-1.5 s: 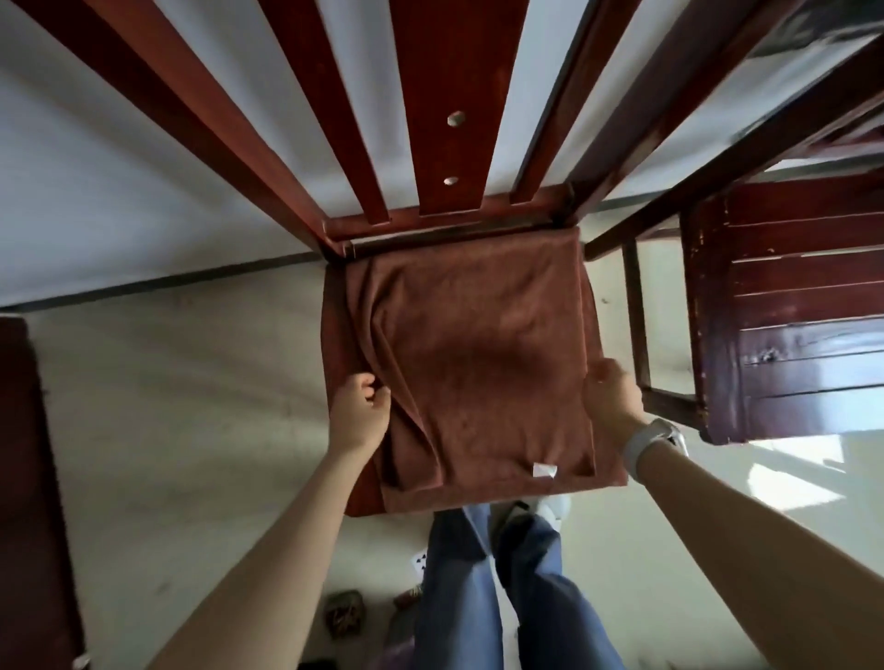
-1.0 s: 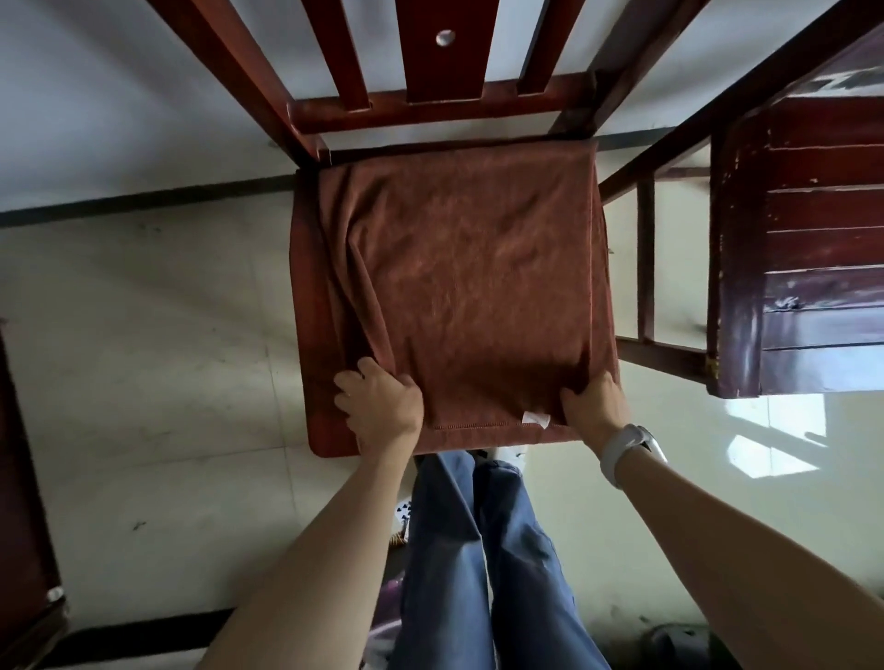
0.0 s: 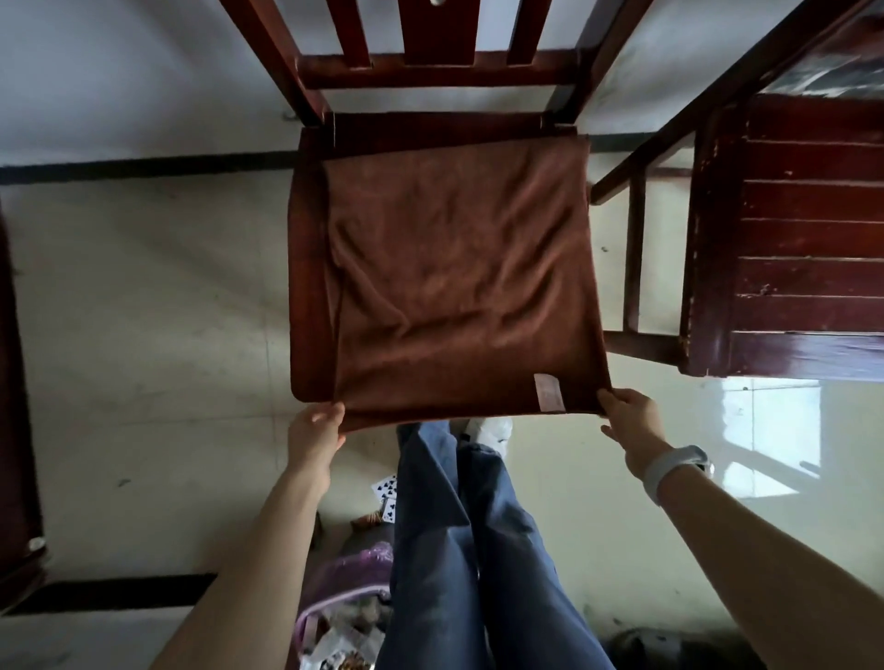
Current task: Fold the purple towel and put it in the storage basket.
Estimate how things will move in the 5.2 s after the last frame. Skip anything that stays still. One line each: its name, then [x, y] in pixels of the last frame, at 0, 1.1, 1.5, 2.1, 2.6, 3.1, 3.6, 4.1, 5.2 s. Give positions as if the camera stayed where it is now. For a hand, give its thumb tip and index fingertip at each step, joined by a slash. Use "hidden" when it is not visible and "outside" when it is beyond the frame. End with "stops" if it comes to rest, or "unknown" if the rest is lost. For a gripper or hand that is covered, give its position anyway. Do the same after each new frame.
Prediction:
brown towel: [466, 283] [466, 275] [468, 287] [470, 277] [526, 247] [728, 279] [670, 358] [538, 473] [447, 265]
left hand: [340, 402]/[339, 400] [300, 368]/[304, 411] [327, 409]/[324, 404] [299, 391]/[306, 387] [254, 305]/[250, 250] outside outside [70, 296]/[81, 278] [294, 227]/[288, 214]
right hand: [598, 393]/[591, 398] [642, 354]/[636, 384] [654, 385]/[643, 393] [666, 372]/[659, 364] outside/[870, 211] unknown

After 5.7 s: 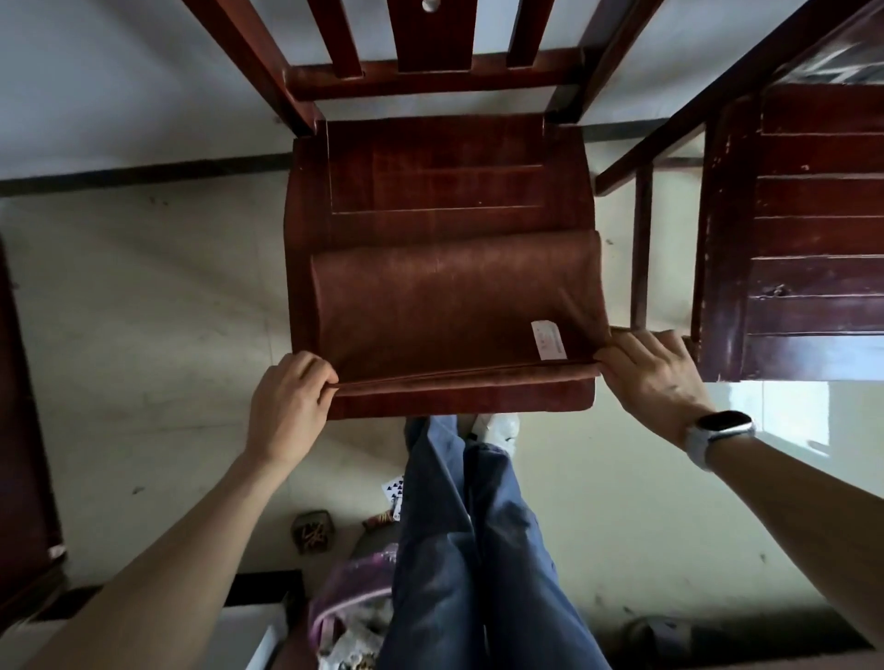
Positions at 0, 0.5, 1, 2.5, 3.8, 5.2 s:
brown towel: [460, 311] [459, 316] [459, 318] [453, 320] [457, 319] [381, 335]
left hand: [325, 392]/[326, 387] [332, 401]/[333, 399] [389, 402]/[383, 379] [425, 309]/[421, 265] [434, 377]/[421, 328] [328, 384]/[336, 382]
right hand: [610, 355]/[606, 355] [609, 379]/[603, 382] [558, 389]/[553, 382] [470, 298]/[458, 262] [586, 316]/[584, 330] [339, 260]/[343, 247]

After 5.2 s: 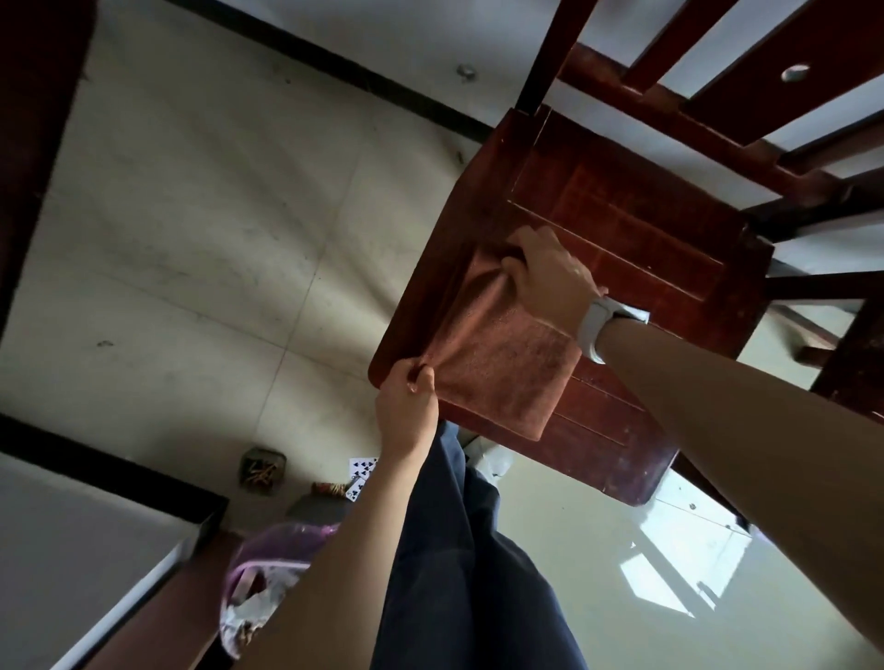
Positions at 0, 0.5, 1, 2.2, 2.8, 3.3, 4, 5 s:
brown towel: [500, 345] [500, 339] [501, 339] [502, 337] [505, 339] [584, 351] [633, 406] outside
left hand: [420, 364]/[424, 364] [427, 347]/[427, 365] [419, 347]/[405, 336] [498, 377]/[507, 312] [539, 295]/[551, 261] [543, 281]/[522, 266] [612, 329]/[629, 300] outside
right hand: [505, 254]/[508, 241] [502, 246]/[502, 211] [490, 315]/[485, 269] [586, 285]/[565, 278] [527, 379]/[548, 393] [668, 364]/[678, 372] [720, 438]/[715, 411] outside

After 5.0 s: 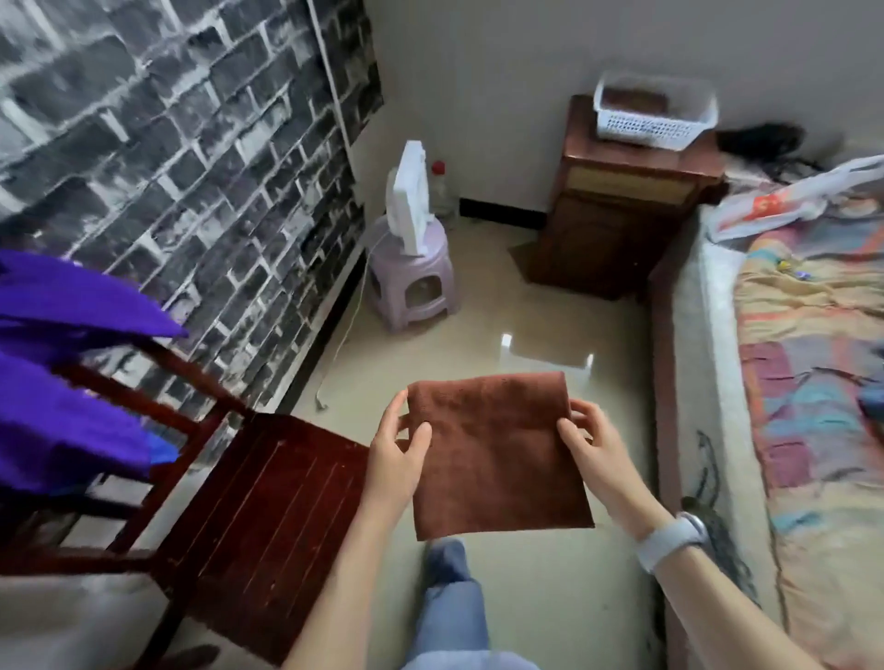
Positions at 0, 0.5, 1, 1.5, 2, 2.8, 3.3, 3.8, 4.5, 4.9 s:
brown towel: [497, 453] [584, 215] [650, 124] [655, 77] [634, 98] [639, 91] [681, 8] hidden hidden hidden
purple towel: [62, 366] [62, 366] [62, 366] [62, 366] [62, 366] [62, 366] [62, 366] [62, 366] [62, 366] outside
left hand: [426, 425]/[409, 389] [534, 187]/[530, 173] [611, 104]/[606, 95] [624, 60]/[616, 57] [618, 84]/[615, 74] [630, 76]/[625, 71] [556, 21]/[544, 24] [485, 228]/[467, 235] [126, 464]/[93, 468] outside
right hand: [557, 418]/[553, 402] [639, 193]/[641, 187] [693, 109]/[693, 106] [690, 64]/[689, 66] [666, 92]/[674, 87] [657, 79]/[652, 82] [605, 8]/[593, 15] [499, 164]/[498, 181] [197, 355]/[187, 372] outside

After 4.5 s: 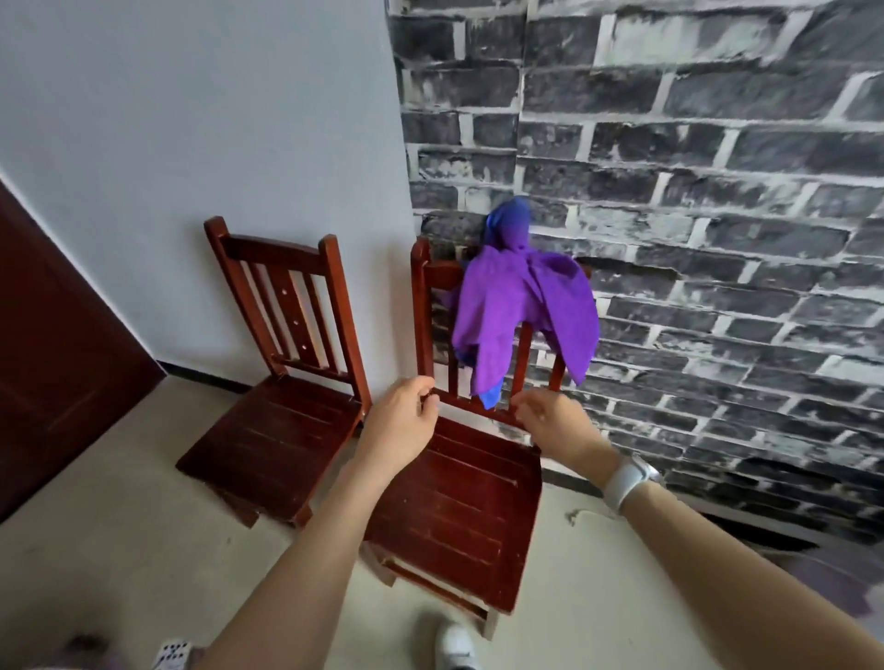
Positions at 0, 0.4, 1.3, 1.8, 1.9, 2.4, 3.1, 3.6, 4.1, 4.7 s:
purple towel: [522, 297] [511, 293] [531, 295] [592, 330] [576, 358] [531, 355] [548, 337] [548, 351] [541, 368] [495, 423]
left hand: [431, 391]/[432, 374] [451, 268]/[454, 259] [520, 302]/[534, 249] [596, 252]/[599, 249] [587, 288]/[581, 293] [553, 282]/[556, 286] [527, 286]/[527, 276] [524, 276]/[511, 275] [492, 291]/[485, 275] [421, 382]/[430, 375]
right hand: [522, 404]/[510, 401] [543, 281]/[551, 270] [574, 231]/[570, 234] [728, 290]/[723, 287] [668, 319]/[672, 311] [592, 338]/[584, 344] [633, 333]/[622, 322] [659, 337]/[650, 333] [675, 374]/[691, 352] [568, 452]/[580, 436]

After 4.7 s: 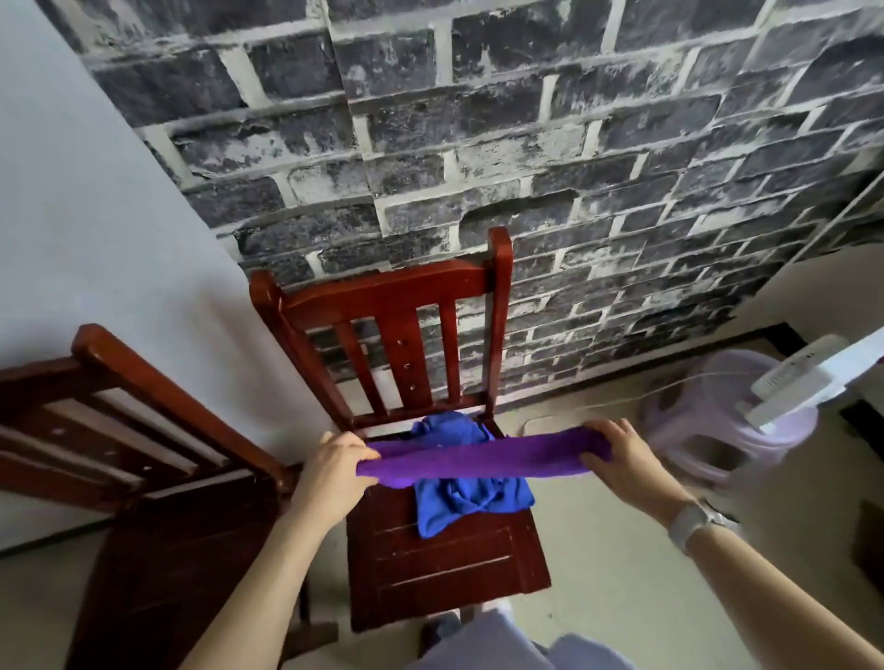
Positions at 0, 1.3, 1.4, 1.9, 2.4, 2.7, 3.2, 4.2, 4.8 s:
purple towel: [483, 459] outside [143, 649] [176, 591] [189, 581] [185, 581] [160, 582] [176, 580] [173, 579]
left hand: [377, 472]/[380, 452] outside outside [46, 563]/[31, 559] outside outside outside outside outside
right hand: [587, 460]/[584, 429] [218, 570]/[222, 563] [211, 549]/[221, 542] [225, 483]/[238, 468] [302, 572]/[311, 543] [285, 576]/[277, 568] [268, 574]/[261, 579] [268, 614]/[273, 622] [252, 624]/[254, 633]

